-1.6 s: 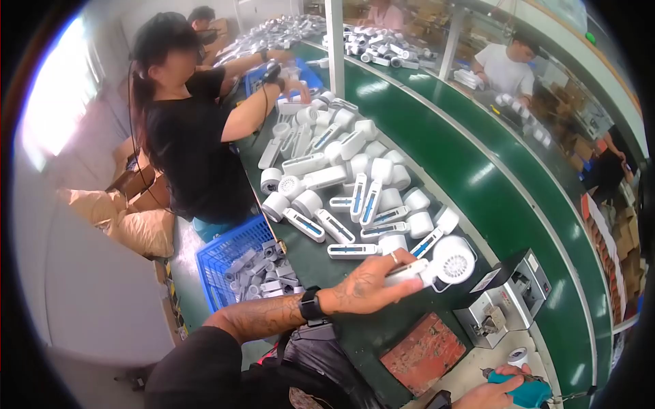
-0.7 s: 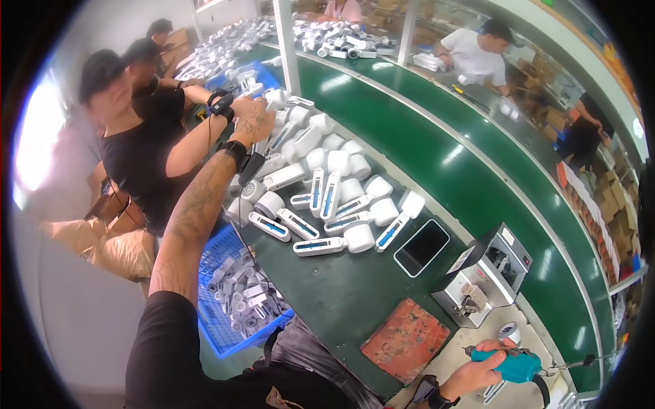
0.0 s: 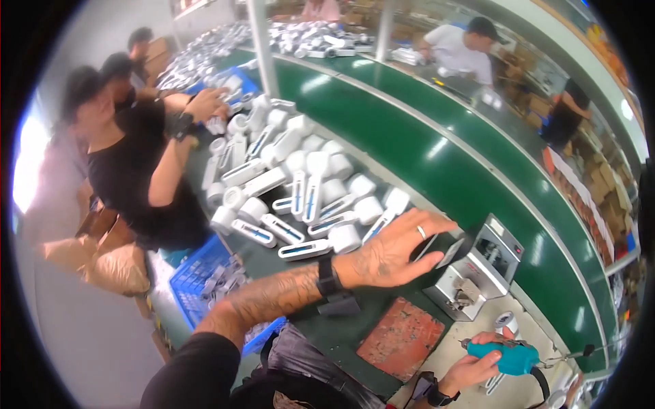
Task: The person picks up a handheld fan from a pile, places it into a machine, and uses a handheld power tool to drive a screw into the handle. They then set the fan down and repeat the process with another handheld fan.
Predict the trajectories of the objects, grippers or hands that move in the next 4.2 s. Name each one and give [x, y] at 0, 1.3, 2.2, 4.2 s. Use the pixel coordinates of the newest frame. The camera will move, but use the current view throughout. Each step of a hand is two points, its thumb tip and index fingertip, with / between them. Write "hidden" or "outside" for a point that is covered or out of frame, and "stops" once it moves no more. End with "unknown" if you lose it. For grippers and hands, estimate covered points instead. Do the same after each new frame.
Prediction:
teal electric screwdriver: [506, 356] [503, 359] [500, 354] [491, 397]
left hand: [437, 254]/[454, 223] [433, 290]/[445, 278] [433, 292]/[445, 280] [464, 363]/[475, 344]
right hand: [501, 353]/[509, 328] [494, 351]/[500, 338] [499, 352]/[512, 334] [480, 394]/[492, 373]

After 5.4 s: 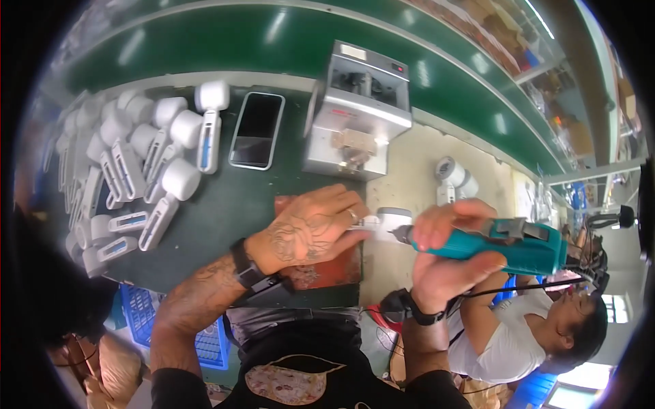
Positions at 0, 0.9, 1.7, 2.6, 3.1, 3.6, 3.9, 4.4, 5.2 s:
teal electric screwdriver: [489, 245] [426, 132] [442, 184] [461, 210] [452, 222] [471, 203] [459, 186] [459, 191] [457, 199]
white handheld fan: [377, 223] [351, 222] [355, 221] [356, 220] [353, 219] [356, 227] [363, 233] [313, 220] [44, 181]
left hand: [361, 235]/[364, 216] [345, 236]/[347, 207] [350, 237]/[349, 206] [342, 230]/[345, 208] [339, 232]/[346, 208] [352, 234]/[347, 213] [357, 237]/[361, 213] [311, 232]/[315, 190] [59, 166]/[47, 164]
right hand: [505, 267]/[454, 200] [406, 129]/[381, 126] [413, 187]/[392, 180] [446, 213]/[407, 182] [426, 222]/[405, 207] [519, 195]/[490, 176] [493, 174]/[474, 162] [479, 184]/[457, 182] [474, 185]/[449, 186]

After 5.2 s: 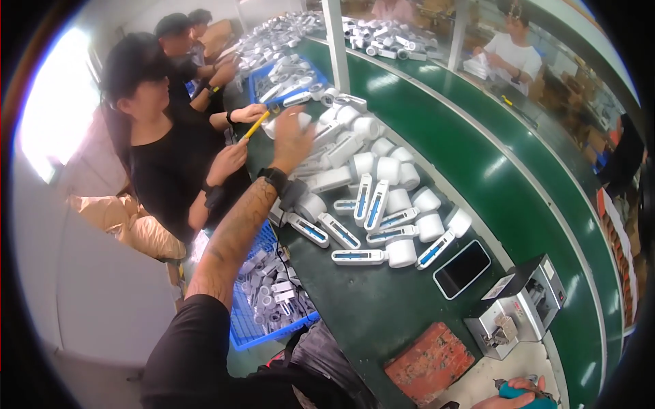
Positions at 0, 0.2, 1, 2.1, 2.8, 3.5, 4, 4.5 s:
teal electric screwdriver: [524, 395] [528, 402] [515, 385] outside outside outside outside [517, 399]
white handheld fan: hidden hidden hidden hidden hidden [481, 384] [469, 378] [462, 371]
left hand: [313, 126]/[305, 112] [422, 182]/[423, 152] [508, 185]/[493, 98] [512, 394]/[517, 386] [510, 401]/[508, 394] [448, 391]/[449, 383] [448, 379]/[464, 369] [445, 379]/[461, 366]
right hand: [540, 391]/[527, 385] [535, 394]/[541, 376] [540, 394]/[531, 382] outside outside outside/[513, 403] outside/[524, 398] [514, 408]/[512, 365]

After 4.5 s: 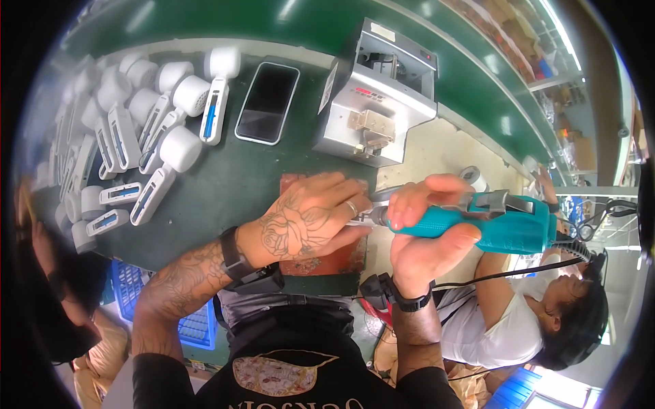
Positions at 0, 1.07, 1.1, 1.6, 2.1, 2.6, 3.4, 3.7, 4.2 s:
teal electric screwdriver: [477, 222] [510, 170] [504, 160] [454, 116] [469, 189] [460, 191] [481, 136] [486, 129] [461, 118]
left hand: [358, 231]/[362, 206] [364, 227]/[364, 204] [365, 229]/[365, 204] [356, 229]/[361, 196] [357, 227]/[363, 193] [363, 229]/[361, 199] [360, 216]/[359, 190] [354, 213]/[365, 186] [354, 214]/[364, 192]
right hand: [484, 244]/[429, 174] [529, 184]/[470, 138] [515, 162]/[460, 124] [433, 115]/[405, 111] [459, 195]/[423, 159] [441, 197]/[418, 180] [464, 128]/[434, 107] [472, 122]/[436, 99] [430, 108]/[408, 102]

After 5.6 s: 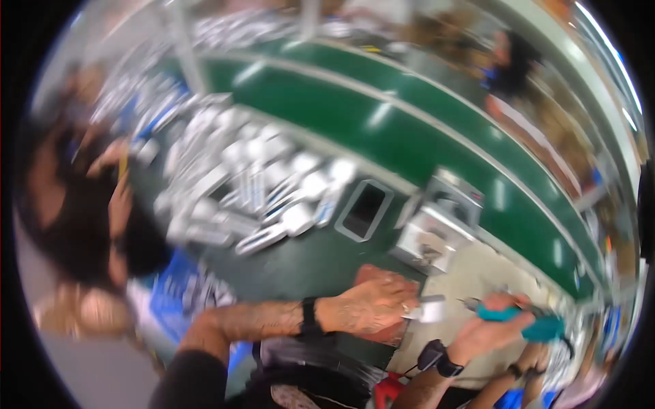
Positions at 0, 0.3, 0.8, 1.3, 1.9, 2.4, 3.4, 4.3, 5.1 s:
teal electric screwdriver: [520, 321] [525, 314] [505, 309] [490, 359] [489, 346] [484, 339] [487, 303] [489, 301] [500, 246]
white handheld fan: [422, 310] [337, 201] [163, 149] hidden hidden hidden hidden hidden hidden
white handheld fan: hidden hidden hidden [483, 274] [483, 275] [425, 306] [418, 310] [418, 310] [420, 303]
left hand: [400, 316]/[415, 304] [313, 236]/[304, 212] [178, 151]/[169, 140] [466, 288]/[467, 280] [476, 285]/[472, 277] [412, 305]/[425, 290] [408, 312]/[415, 294] [408, 313]/[408, 299] [410, 312]/[418, 290]
right hand: [528, 316]/[516, 296] [524, 298]/[517, 287] [505, 300]/[498, 291] [479, 358]/[479, 337] [478, 343]/[479, 329] [475, 338]/[471, 318] [482, 310]/[461, 275] [475, 306]/[459, 273] [489, 236]/[474, 227]

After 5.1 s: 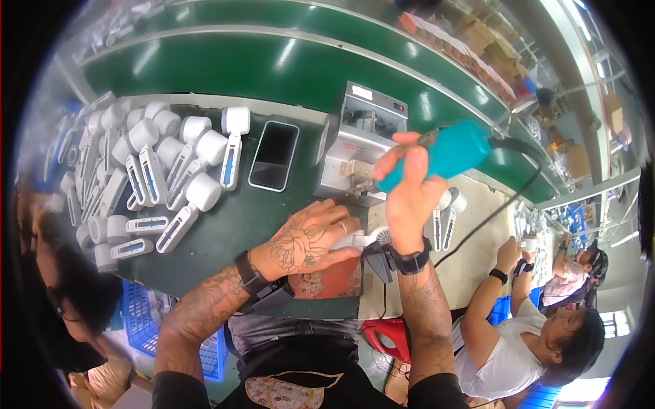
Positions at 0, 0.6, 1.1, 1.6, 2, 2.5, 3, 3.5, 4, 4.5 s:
teal electric screwdriver: [438, 156] [446, 197] [430, 203] [434, 158] [439, 183] [434, 225] [445, 233] [456, 276] [467, 287] [464, 302]
white handheld fan: [361, 240] [363, 237] [358, 238] [360, 234] [358, 234] [357, 233] [362, 237] [124, 176] [77, 132] hidden
left hand: [354, 253]/[354, 226] [353, 249]/[356, 225] [354, 252]/[351, 228] [350, 243]/[351, 224] [348, 242]/[352, 222] [346, 243]/[350, 224] [350, 248]/[358, 224] [127, 197]/[126, 185] [75, 133]/[67, 134] [419, 227]/[409, 209]
right hand: [421, 146]/[399, 139] [424, 190]/[400, 178] [402, 204]/[390, 200] [404, 150]/[390, 144] [413, 182]/[394, 171] [415, 231]/[396, 210] [437, 234]/[418, 216] [493, 283]/[460, 257] [476, 291]/[447, 267] [454, 318]/[438, 284]

